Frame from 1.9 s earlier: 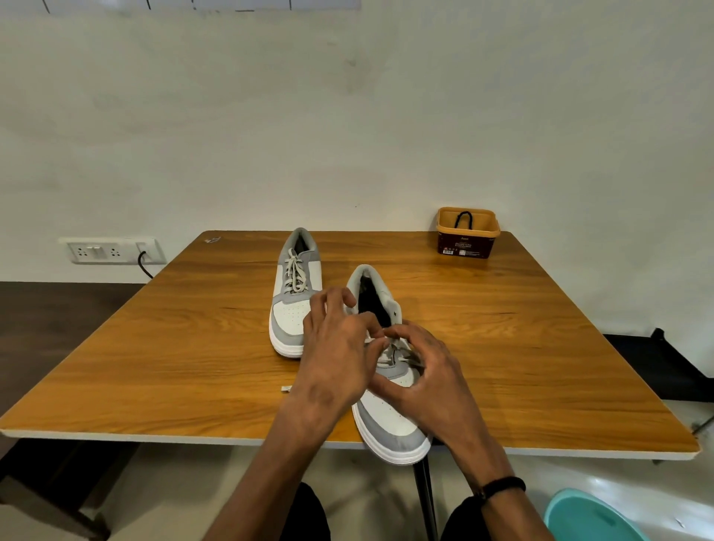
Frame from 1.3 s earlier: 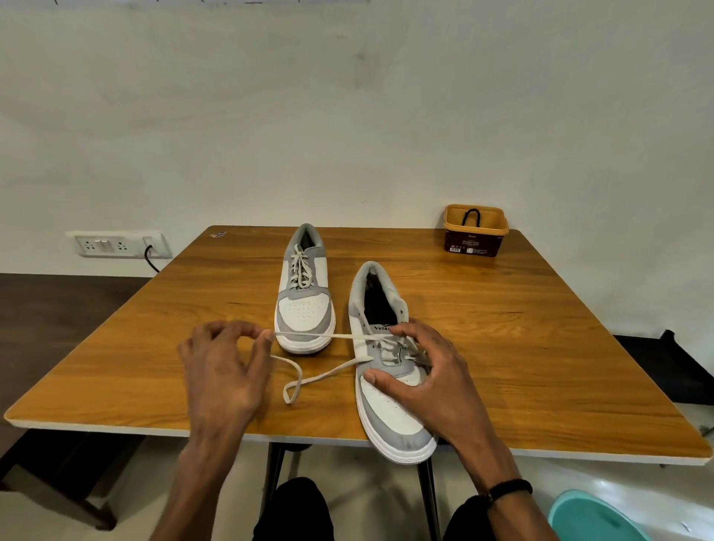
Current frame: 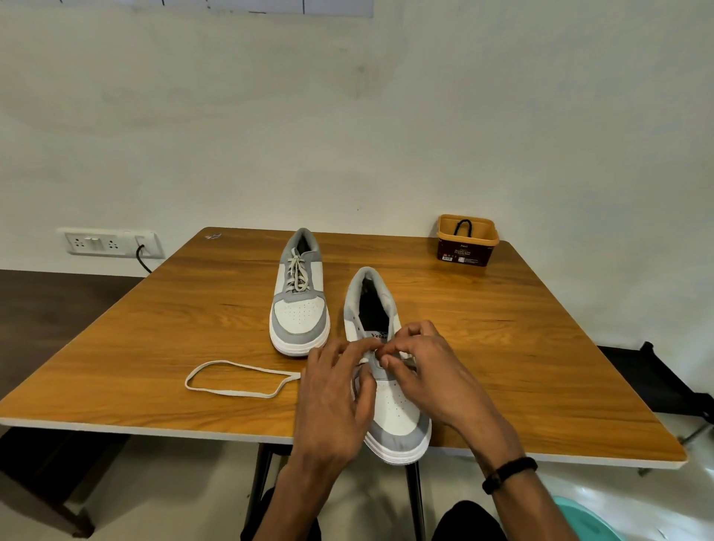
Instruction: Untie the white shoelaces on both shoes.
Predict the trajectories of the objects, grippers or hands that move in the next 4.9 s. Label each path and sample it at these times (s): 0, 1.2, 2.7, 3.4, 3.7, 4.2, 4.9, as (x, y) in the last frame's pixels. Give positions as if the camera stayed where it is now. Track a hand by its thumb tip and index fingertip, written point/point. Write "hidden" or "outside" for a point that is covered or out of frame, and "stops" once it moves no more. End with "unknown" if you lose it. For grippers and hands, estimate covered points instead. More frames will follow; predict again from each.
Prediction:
white and grey sneaker: (382, 368) (386, 361) (376, 361) (378, 363) (384, 362) (391, 341) (384, 331)
white shoelace: (251, 379) (263, 378) (264, 379) (278, 376) (380, 354) (395, 332) (388, 314)
left hand: (366, 368)/(373, 341) (379, 360)/(370, 339) (360, 365)/(365, 344) (359, 366)/(366, 345) (361, 365)/(367, 345) (373, 335)/(374, 316) (364, 328)/(370, 306)
right hand: (383, 358)/(375, 351) (403, 346)/(393, 355) (383, 341)/(383, 337) (379, 353)/(375, 342) (399, 335)/(397, 341) (407, 328)/(409, 301) (410, 302)/(404, 303)

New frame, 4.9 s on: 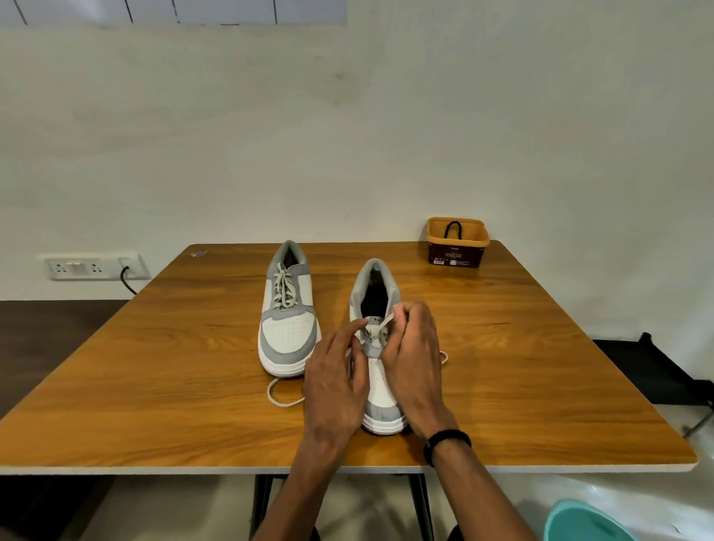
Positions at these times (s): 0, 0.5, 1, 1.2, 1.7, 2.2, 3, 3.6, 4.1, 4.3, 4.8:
white and grey sneaker: (376, 346) (378, 323) (377, 332) (375, 331) (376, 325) (377, 330) stops
white shoelace: (379, 328) (373, 318) (383, 320) (383, 320) (390, 340) (381, 330) (391, 340) (387, 331) (378, 328) (381, 328) (377, 325)
left hand: (355, 343)/(360, 320) (351, 338)/(356, 323) (369, 345)/(361, 320) stops
right hand: (402, 313)/(396, 315) (361, 321)/(368, 311) (400, 309)/(397, 308) (397, 309)/(392, 307) (372, 327)/(380, 320) (406, 330)/(409, 333) (410, 294)/(406, 294) (401, 314)/(400, 322) (383, 309)/(382, 320) (379, 323)/(382, 323) (383, 328)/(388, 334)

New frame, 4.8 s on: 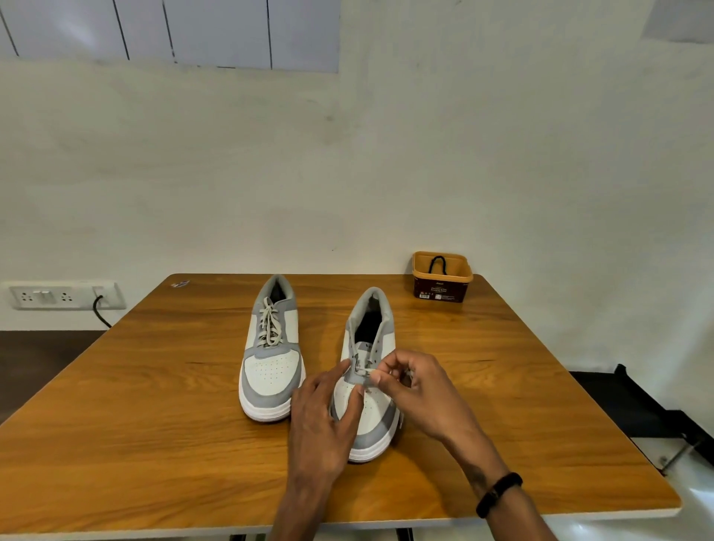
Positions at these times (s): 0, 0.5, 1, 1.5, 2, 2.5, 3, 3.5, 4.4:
white shoelace: (366, 366) (385, 379) (375, 376) (375, 379) (379, 380) (379, 382) (385, 377) (387, 374) (395, 378)
left hand: (358, 387)/(347, 357) (356, 386)/(349, 355) (355, 388)/(365, 367) (361, 387)/(370, 356) (371, 401)/(380, 376) (370, 402)/(379, 367) stops
right hand: (373, 369)/(377, 375) (393, 347)/(392, 354) (384, 303)/(378, 270) (379, 385)/(383, 378) (400, 378)/(397, 374) (398, 370)/(394, 373) (424, 339)/(416, 341) (404, 365)/(404, 358) (389, 374)/(389, 381)

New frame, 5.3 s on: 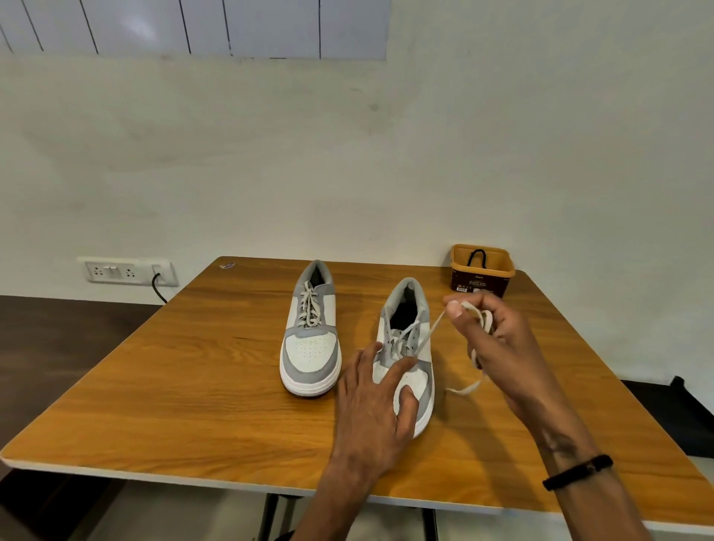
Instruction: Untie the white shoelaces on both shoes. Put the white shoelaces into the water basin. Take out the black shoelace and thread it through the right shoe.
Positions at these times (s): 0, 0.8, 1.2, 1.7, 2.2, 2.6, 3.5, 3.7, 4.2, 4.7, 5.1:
white shoelace: (469, 323) (459, 344) (448, 380) (468, 356) (481, 412) (520, 435) outside outside outside outside hidden
left hand: (405, 386)/(410, 356) (406, 387)/(411, 355) (405, 386)/(410, 357) (431, 398)/(427, 374) (475, 431)/(478, 413) (546, 447)/(546, 440) outside outside outside (598, 489)/(596, 486) (423, 402)/(418, 403)
right hand: (455, 303)/(446, 306) (440, 313)/(429, 320) (419, 375)/(425, 382) (440, 321)/(439, 340) (487, 455)/(474, 406) (553, 452)/(550, 443) outside outside (712, 471)/(713, 468) (544, 406)/(546, 406) (438, 363)/(436, 376)

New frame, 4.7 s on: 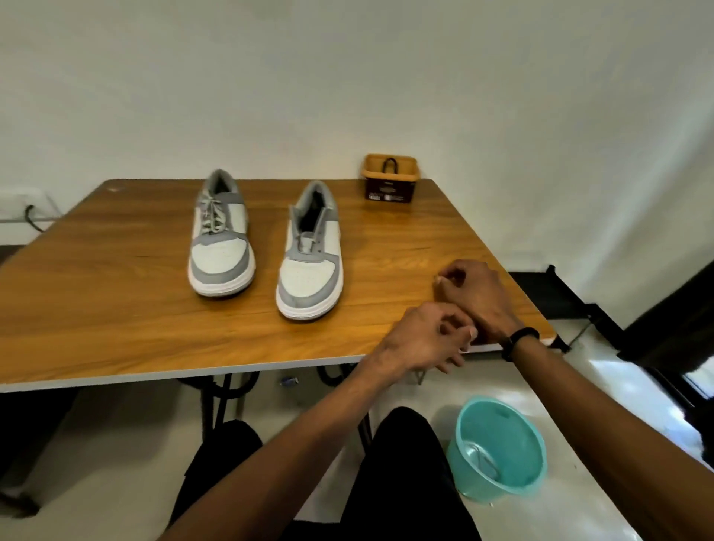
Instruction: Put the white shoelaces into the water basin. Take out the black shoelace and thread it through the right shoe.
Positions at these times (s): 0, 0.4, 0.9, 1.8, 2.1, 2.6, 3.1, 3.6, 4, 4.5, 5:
black shoelace: (389, 164) (389, 164) (390, 170) (391, 179) (394, 180) (396, 158) (409, 66) (405, 162) (383, 255) (383, 261) (404, 258)
left hand: (462, 325)/(463, 326) (325, 278)/(322, 282) (312, 230)/(292, 217) (390, 173)/(375, 159) (378, 184)/(368, 180) (401, 121)/(392, 120) (417, 39)/(416, 24) (392, 172)/(387, 195) (364, 171)/(350, 184) (342, 206)/(350, 203) (318, 216)/(321, 199)
right hand: (434, 278)/(436, 279) (341, 249)/(344, 265) (331, 221)/(331, 235) (401, 169)/(400, 168) (393, 177)/(395, 179) (391, 147)/(389, 131) outside (428, 53)/(433, 73) (360, 186)/(355, 175) (363, 211)/(357, 200) (339, 222)/(337, 215)

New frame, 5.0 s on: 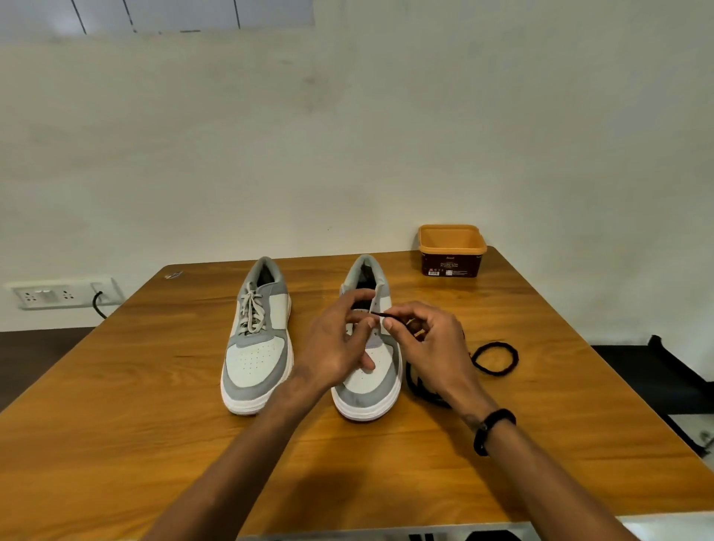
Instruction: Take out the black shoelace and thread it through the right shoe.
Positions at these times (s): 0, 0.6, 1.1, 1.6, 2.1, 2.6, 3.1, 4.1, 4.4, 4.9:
white and grey sneaker: (368, 344) (369, 336) (368, 335) (370, 333) (369, 345) (361, 357) (357, 359) (356, 358) (359, 356) (354, 358)
black shoelace: (474, 363) (464, 350) (466, 352) (467, 353) (468, 356) (465, 358) (461, 358) (460, 361) (452, 365) (458, 368)
left hand: (365, 315)/(368, 293) (373, 332)/(356, 303) (373, 336)/(362, 316) (364, 325)/(374, 289) (372, 329)/(380, 267) (365, 341)/(360, 270) (325, 318)/(293, 260) (377, 354)/(353, 315) (379, 357)/(357, 325) (367, 366)/(326, 315)
right hand: (390, 321)/(387, 311) (389, 338)/(389, 335) (385, 339)/(385, 338) (385, 336)/(382, 332) (372, 344)/(379, 310) (351, 372)/(363, 328) (347, 374)/(368, 336) (349, 329)/(343, 321) (340, 311)/(332, 306) (347, 336)/(340, 322)

